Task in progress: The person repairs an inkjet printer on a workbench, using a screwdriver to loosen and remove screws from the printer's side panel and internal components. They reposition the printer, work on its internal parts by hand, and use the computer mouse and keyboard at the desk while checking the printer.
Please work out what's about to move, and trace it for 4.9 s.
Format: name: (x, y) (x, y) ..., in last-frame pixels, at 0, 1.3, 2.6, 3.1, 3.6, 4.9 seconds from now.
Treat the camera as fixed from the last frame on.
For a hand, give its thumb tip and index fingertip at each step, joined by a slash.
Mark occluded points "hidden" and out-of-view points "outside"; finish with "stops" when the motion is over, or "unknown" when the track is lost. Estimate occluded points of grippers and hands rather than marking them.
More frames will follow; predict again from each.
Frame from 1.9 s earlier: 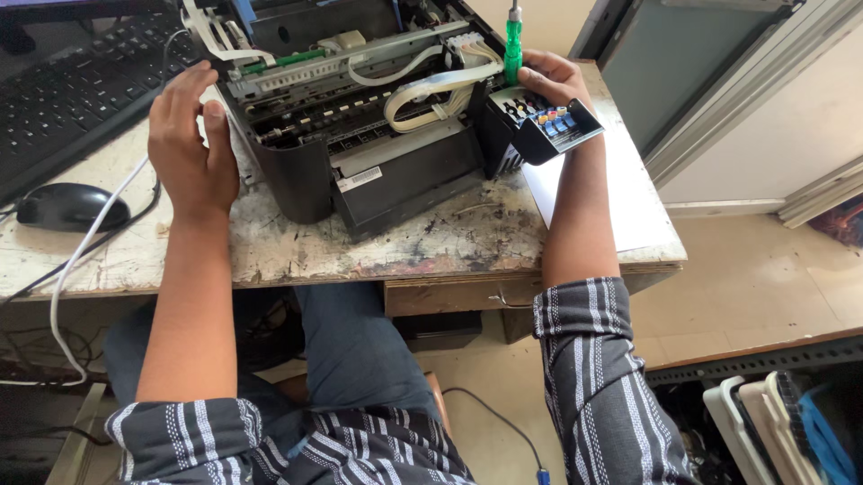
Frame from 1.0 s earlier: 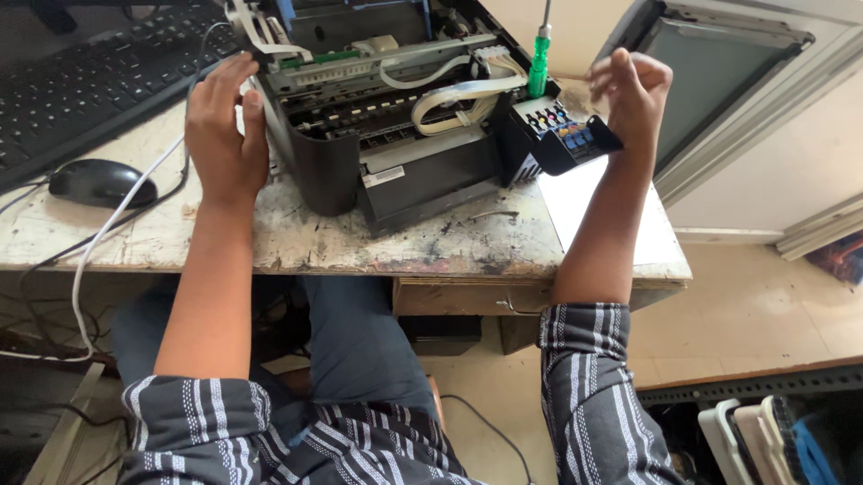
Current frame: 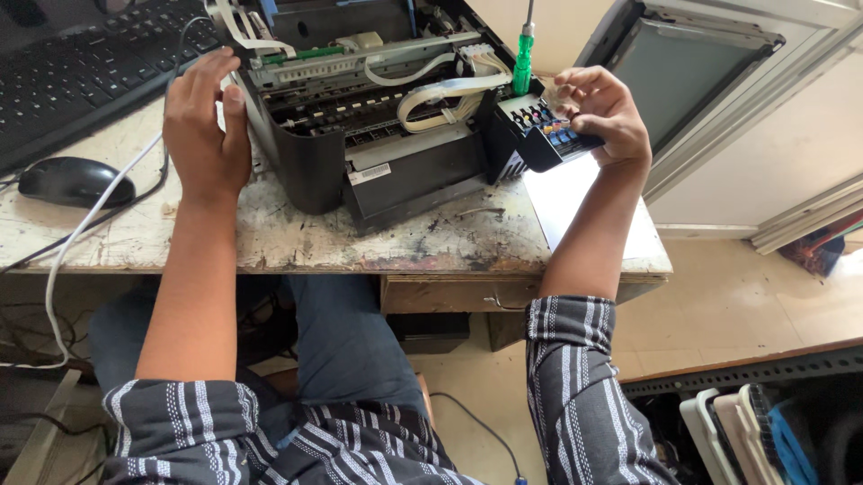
black ink tank cover: (561, 144) (549, 111) (555, 140) (543, 98) (539, 97) (562, 144)
right hand: (577, 127)/(577, 86) (579, 57)/(589, 78) (590, 146)/(567, 89) (562, 76)/(563, 76) (560, 68)/(554, 74) (621, 48)/(558, 88)

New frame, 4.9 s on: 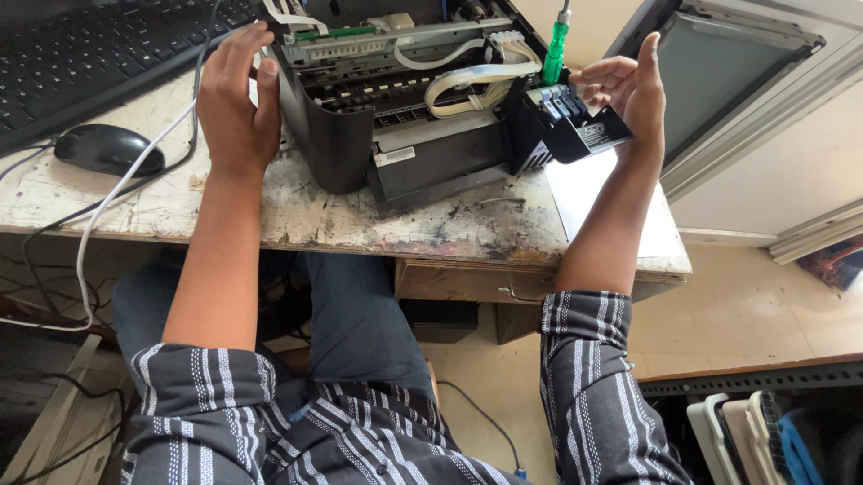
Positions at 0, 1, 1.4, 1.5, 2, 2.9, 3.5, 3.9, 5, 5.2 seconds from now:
black ink tank cover: (589, 136) (588, 136) (589, 136) (589, 136) (588, 135) (587, 136) (591, 134) (573, 88) (565, 88) (565, 88)
left hand: (269, 55)/(269, 35) (270, 57)/(269, 35) (269, 58)/(265, 36) (268, 56)/(266, 35) (265, 60)/(263, 35) (261, 62)/(261, 38) (260, 62)/(258, 37) (261, 62)/(259, 37) (236, 100)/(214, 77) (243, 94)/(220, 82)
right hand: (659, 38)/(591, 78) (645, 37)/(592, 74) (634, 45)/(579, 67) (636, 44)/(581, 69) (631, 49)/(579, 68) (609, 63)/(587, 66) (581, 102)/(575, 109) (610, 57)/(601, 92) (123, 201)/(141, 194) (36, 183)/outside

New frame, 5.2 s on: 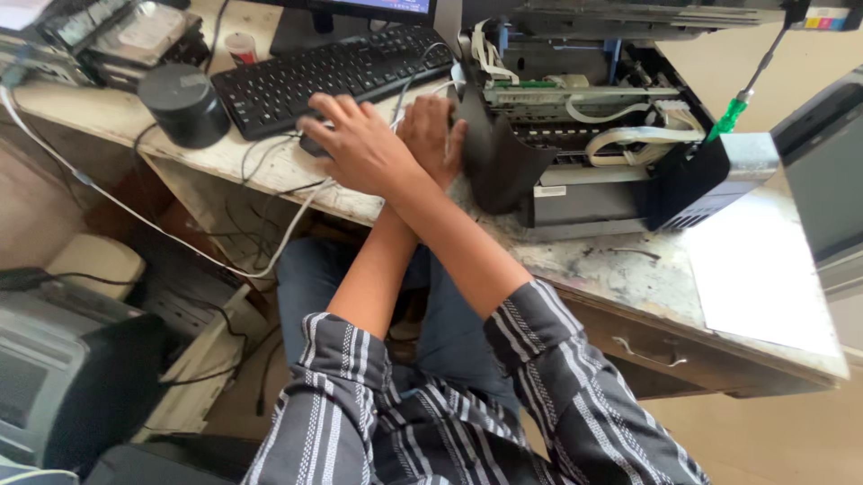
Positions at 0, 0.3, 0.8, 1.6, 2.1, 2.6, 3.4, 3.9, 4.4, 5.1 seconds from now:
black computer mouse: (316, 139) (322, 143) (320, 145) (330, 156) (312, 147) stops
left hand: (463, 121)/(449, 110) (457, 115)/(441, 110) (461, 118)/(448, 113) (446, 106)/(417, 92) (444, 105)/(429, 104) (450, 111)/(434, 107) (450, 112)/(435, 113) stops
right hand: (318, 159)/(302, 118) (328, 168)/(301, 141) (326, 175)/(301, 142) (369, 143)/(380, 109) (316, 168)/(282, 124) (319, 167)/(291, 139) (319, 169)/(297, 138) (321, 168)/(296, 135) (327, 171)/(296, 126) (315, 172)/(293, 135)

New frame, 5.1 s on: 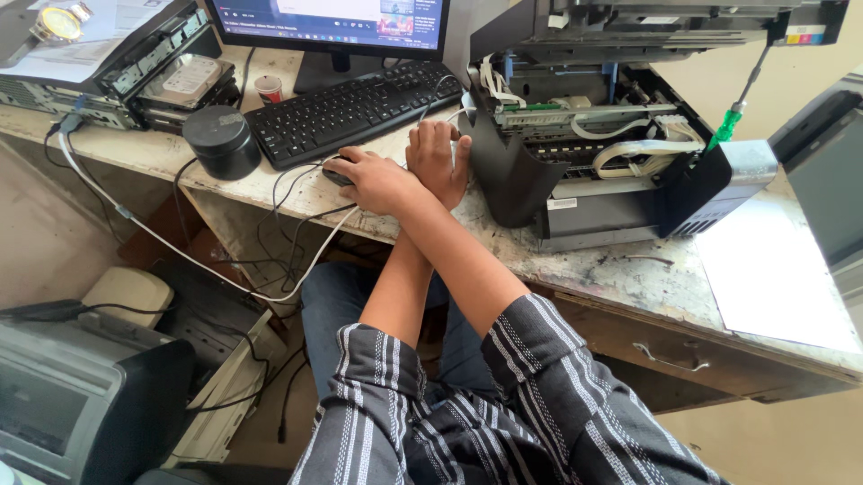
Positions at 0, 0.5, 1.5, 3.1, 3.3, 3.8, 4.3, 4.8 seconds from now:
printer scanner lid: (653, 27) (653, 27) (653, 27) hidden (686, 34) stops
left hand: (470, 135)/(456, 139) (471, 136)/(455, 141) (471, 136)/(454, 141) (470, 136)/(459, 144) (470, 137)/(460, 144) (480, 140)/(474, 146) (487, 142)/(480, 136) (495, 149)/(490, 114)

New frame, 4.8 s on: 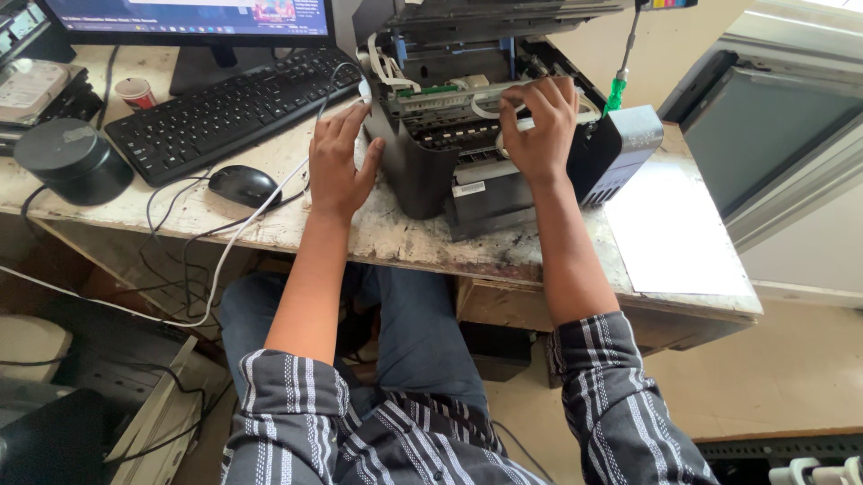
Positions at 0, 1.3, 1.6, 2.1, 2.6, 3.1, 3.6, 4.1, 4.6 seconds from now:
green-handled screwdriver: (622, 77) (622, 77) (622, 77) (623, 75) (624, 74) (625, 65) (622, 62) (559, 74) (487, 106)
printer scanner lid: (512, 11) (512, 11) (512, 11) (512, 11) (512, 11) (529, 1) (520, 1) (522, 1) (540, 26)
left hand: (380, 141)/(367, 104) (387, 143)/(397, 111) (387, 142)/(396, 111) (384, 135)/(373, 91) (400, 113)/(394, 48) (417, 94)/(393, 17) (427, 90)/(405, 7) (421, 104)/(405, 18) (427, 162)/(410, 73)
right hand: (507, 103)/(508, 98) (492, 110)/(494, 106) (492, 109)/(494, 106) (566, 74)/(592, 48) (599, 84)/(631, 55) (594, 83)/(625, 51) (582, 91)/(621, 51) (553, 77)/(554, 62) (483, 122)/(476, 110)

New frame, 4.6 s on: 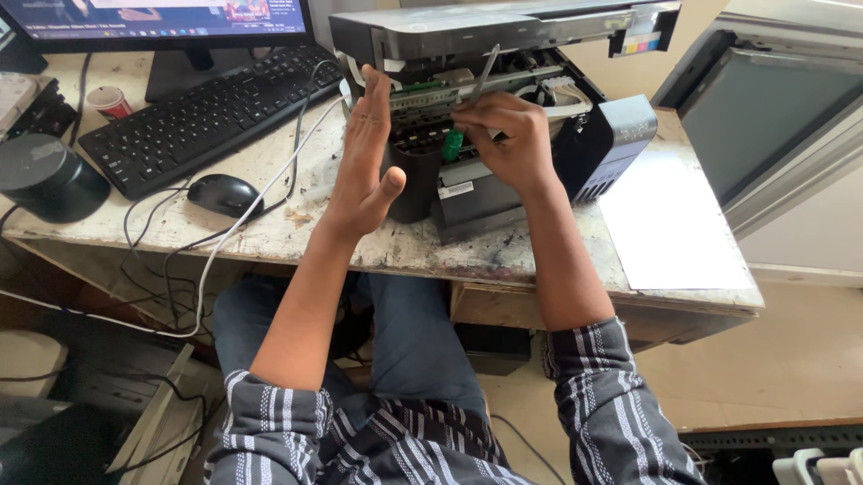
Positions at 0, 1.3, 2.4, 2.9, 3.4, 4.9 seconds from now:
green-handled screwdriver: (469, 105) (447, 106) (448, 111) (446, 121) (445, 126) (445, 131)
printer scanner lid: (506, 30) (509, 27) (498, 44) (494, 50) (490, 57) (496, 56)
left hand: (400, 173)/(381, 77) (403, 177)/(382, 82) (398, 196)/(381, 108) (395, 200)/(378, 117) (383, 171)/(359, 117) (393, 172)/(371, 121)
right hand: (464, 124)/(455, 112) (454, 130)/(441, 123) (461, 127)/(449, 123) (466, 129)/(454, 130) (468, 139)/(453, 140) (461, 148)/(448, 146)

